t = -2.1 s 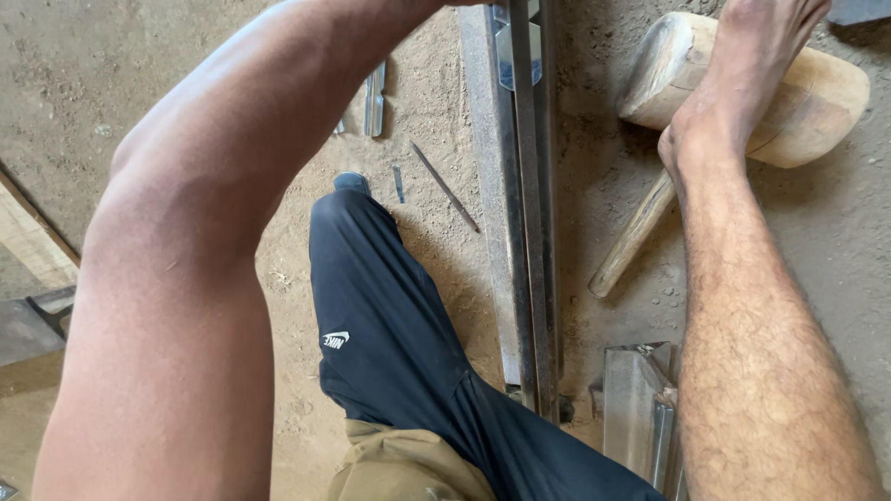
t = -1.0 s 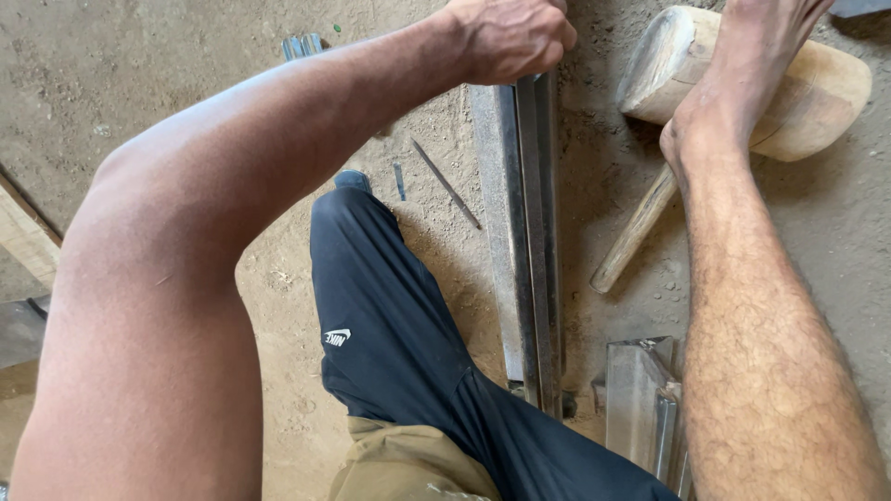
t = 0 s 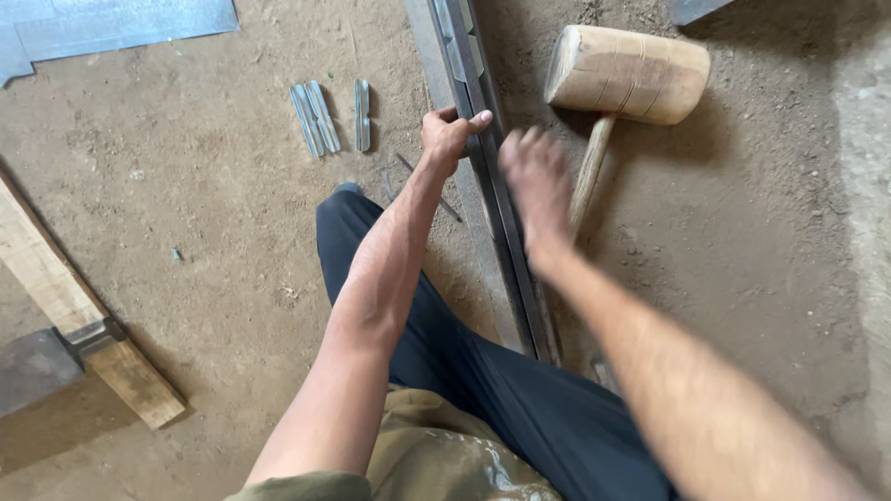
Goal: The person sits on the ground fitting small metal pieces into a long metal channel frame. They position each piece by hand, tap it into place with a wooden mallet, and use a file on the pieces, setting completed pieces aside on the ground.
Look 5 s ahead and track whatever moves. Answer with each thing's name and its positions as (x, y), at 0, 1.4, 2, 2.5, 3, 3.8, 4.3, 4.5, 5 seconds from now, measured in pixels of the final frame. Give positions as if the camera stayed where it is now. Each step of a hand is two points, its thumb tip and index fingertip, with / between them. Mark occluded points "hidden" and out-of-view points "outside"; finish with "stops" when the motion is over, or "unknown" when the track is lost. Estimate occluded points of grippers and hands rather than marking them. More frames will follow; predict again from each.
wooden mallet: (621, 95) (733, 55) outside outside outside (550, 169) outside outside outside
long square steel bar: (482, 132) (424, 21) (421, 53) (417, 16) stops
left hand: (493, 110)/(471, 109) (494, 148)/(473, 151) (495, 145)/(474, 146) (474, 163)/(461, 157) (456, 173)/(454, 173) (554, 198)/(533, 180) (637, 51)/outside (564, 83)/(553, 78) (578, 62)/(559, 45)
right hand: (535, 162)/(528, 133) (672, 93)/(675, 83) (512, 112)/(521, 92) (513, 59)/(524, 36) (559, 23)/outside (561, 248)/(563, 239) (520, 171)/(522, 154) (565, 175)/(569, 172) (551, 154)/(554, 141)

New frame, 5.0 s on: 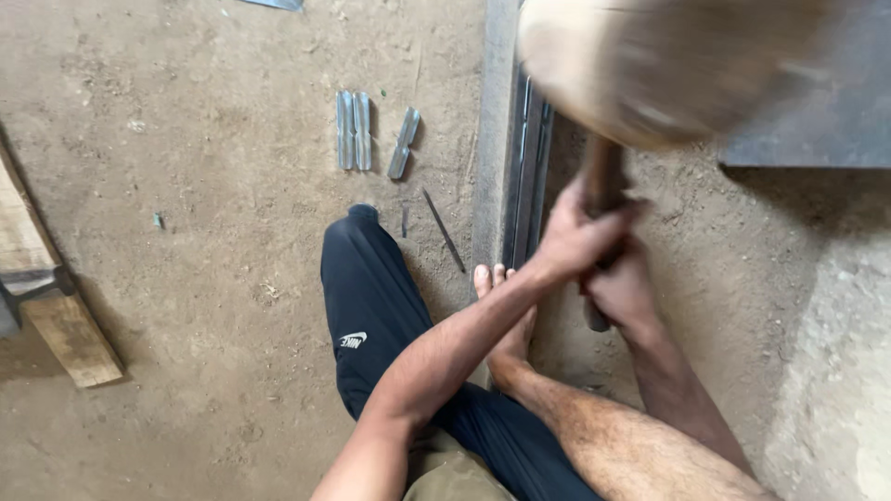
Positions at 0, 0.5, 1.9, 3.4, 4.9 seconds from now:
wooden mallet: (647, 90) (738, 68) (613, 109) (635, 162) (638, 202)
thin metal file: (444, 231) (444, 231) (448, 212) (456, 209) (522, 214)
long square steel bar: (530, 160) (530, 160) (530, 160) (530, 160) (537, 245)
left hand: (643, 213)/(629, 180) (703, 214)/(682, 161) (452, 218)/(450, 217) (456, 217)/(469, 218) (530, 231)/(538, 242)
right hand: (579, 260)/(585, 247) (613, 238)/(621, 218) (569, 256)/(581, 244) (540, 267)/(553, 260) (690, 125)/(720, 128)

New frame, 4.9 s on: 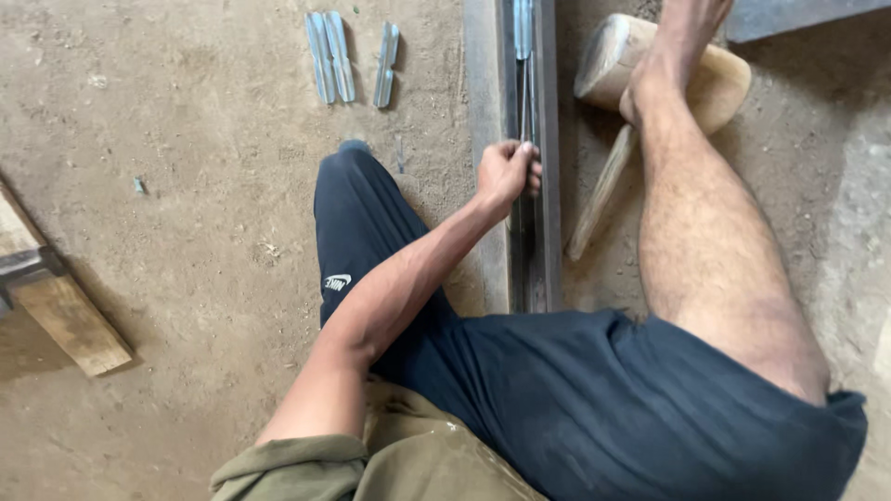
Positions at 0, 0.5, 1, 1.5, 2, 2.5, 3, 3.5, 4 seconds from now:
thin metal file: (525, 111) (522, 107) (490, 54) (456, 131) stops
notched sheet-metal piece: (522, 25) (522, 25) (522, 25) (536, 25) outside outside (432, 39) (291, 52) hidden
long square steel bar: (548, 118) (558, 134) (556, 135) (559, 124) (559, 88) (553, 98) (519, 105) stops
left hand: (535, 145)/(544, 157) (523, 130)/(536, 143) (492, 96)/(503, 109) (534, 22)/(516, 38) (533, 9)/(524, 40) (537, 1)/(528, 13) (414, 72)/(422, 99) (306, 52)/(297, 81) (329, 30)/(318, 35)
right hand: outside outside outside outside outside outside outside outside (497, 221)/(491, 202)

